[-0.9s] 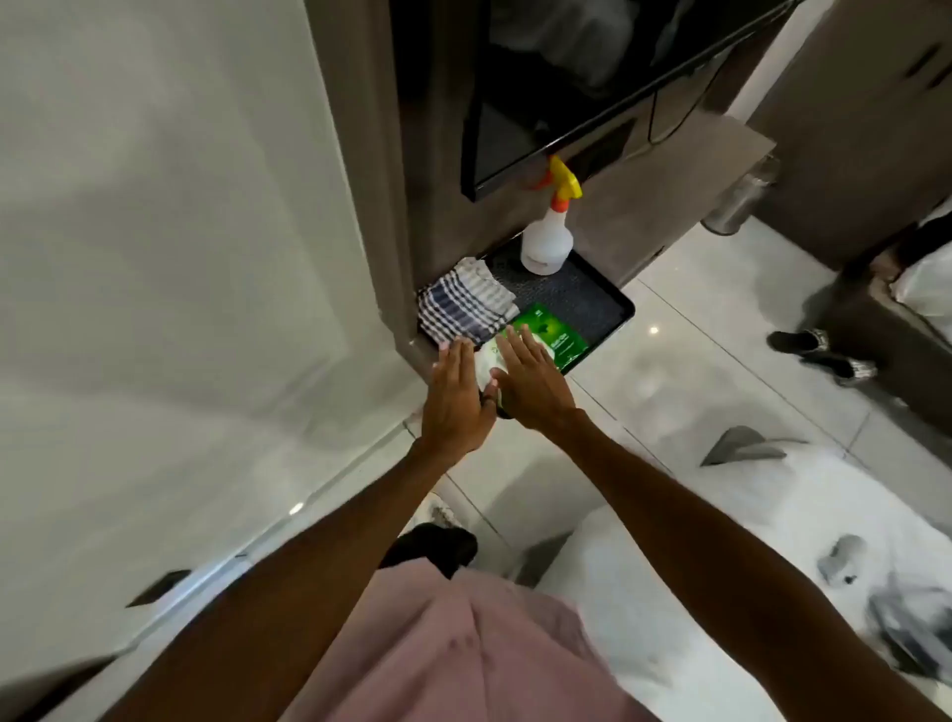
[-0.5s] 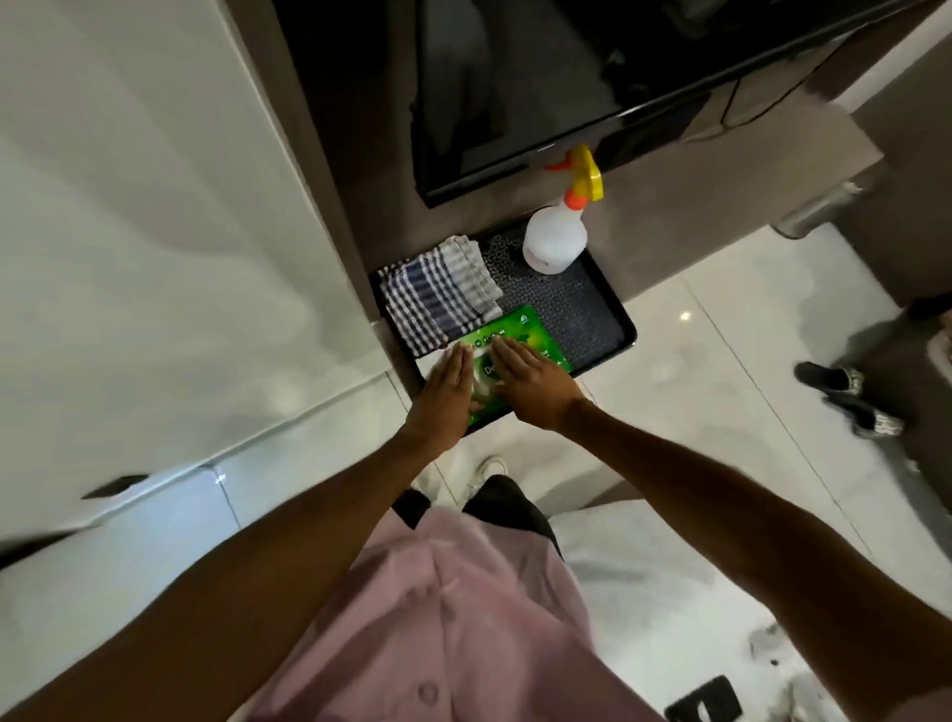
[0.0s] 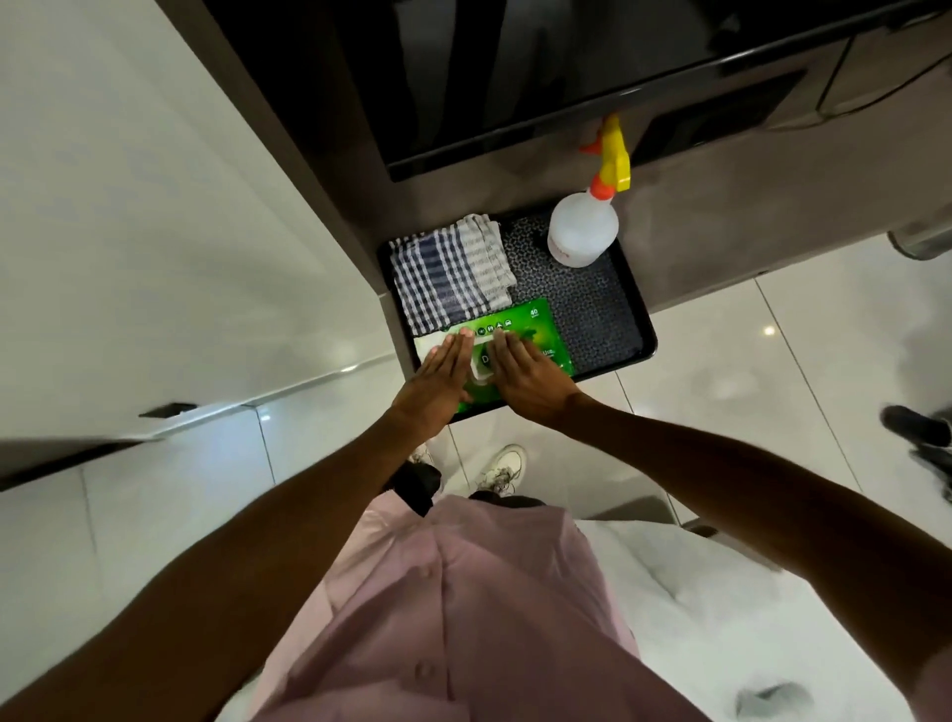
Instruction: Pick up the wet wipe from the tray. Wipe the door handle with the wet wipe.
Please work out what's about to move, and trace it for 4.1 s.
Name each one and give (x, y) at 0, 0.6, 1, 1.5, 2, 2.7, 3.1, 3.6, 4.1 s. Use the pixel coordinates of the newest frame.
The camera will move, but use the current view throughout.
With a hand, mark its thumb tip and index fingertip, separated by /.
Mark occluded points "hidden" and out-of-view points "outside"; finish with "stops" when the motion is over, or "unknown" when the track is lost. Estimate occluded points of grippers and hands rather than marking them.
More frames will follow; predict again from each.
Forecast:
white wet wipe: hidden hidden (496, 352) (531, 330) (468, 330) outside outside outside outside
green wet wipe pack with white flip lid: (494, 356) (489, 354) (488, 353) (492, 352) (457, 339) stops
left hand: (467, 391)/(466, 336) (469, 402)/(459, 317) (468, 399)/(461, 315) (486, 400)/(492, 359) (440, 359)/(449, 324) outside outside outside outside
right hand: (503, 374)/(501, 347) (510, 343)/(517, 345) (515, 357)/(505, 352) (547, 321)/(548, 312) (483, 320)/(481, 299) outside outside outside outside

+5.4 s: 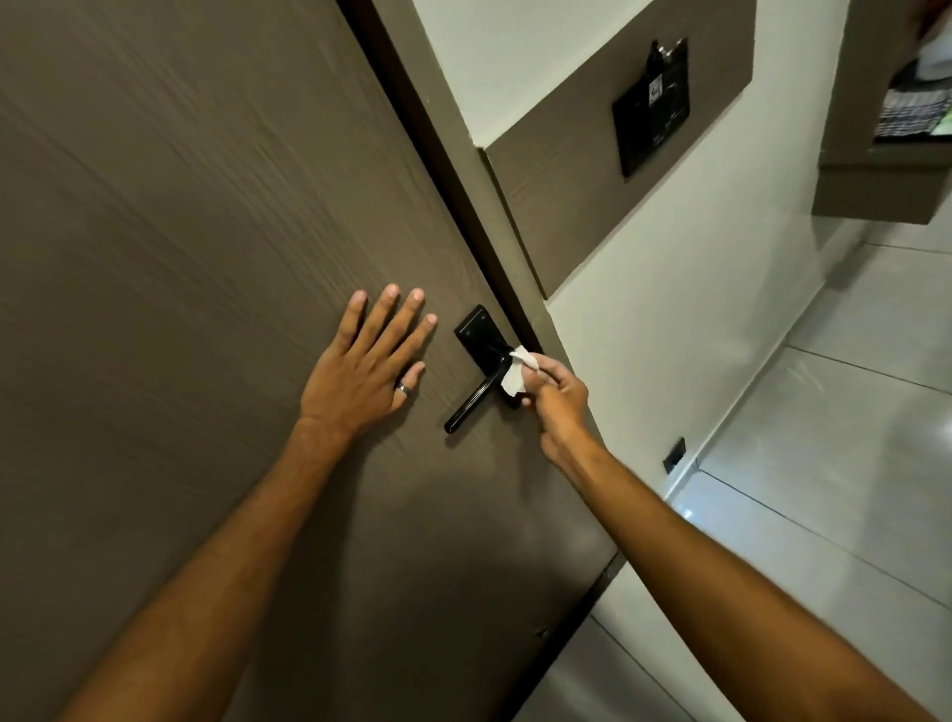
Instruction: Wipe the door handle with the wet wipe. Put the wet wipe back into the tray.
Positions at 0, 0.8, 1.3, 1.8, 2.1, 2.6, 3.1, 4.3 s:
white wet wipe: (519, 371) (498, 371) (506, 350) (483, 384) (440, 431) (497, 368) (489, 354) outside
left hand: (423, 364)/(429, 305) (422, 364)/(431, 306) (421, 363)/(431, 306) (423, 364)/(432, 307) (422, 362)/(432, 307) (415, 364)/(424, 310) (418, 361)/(425, 309) outside
right hand: (523, 376)/(524, 359) (507, 380)/(507, 369) (517, 351)/(519, 336) (497, 390)/(491, 373) (458, 442)/(446, 429) (510, 374)/(506, 355) (494, 362)/(496, 348) outside

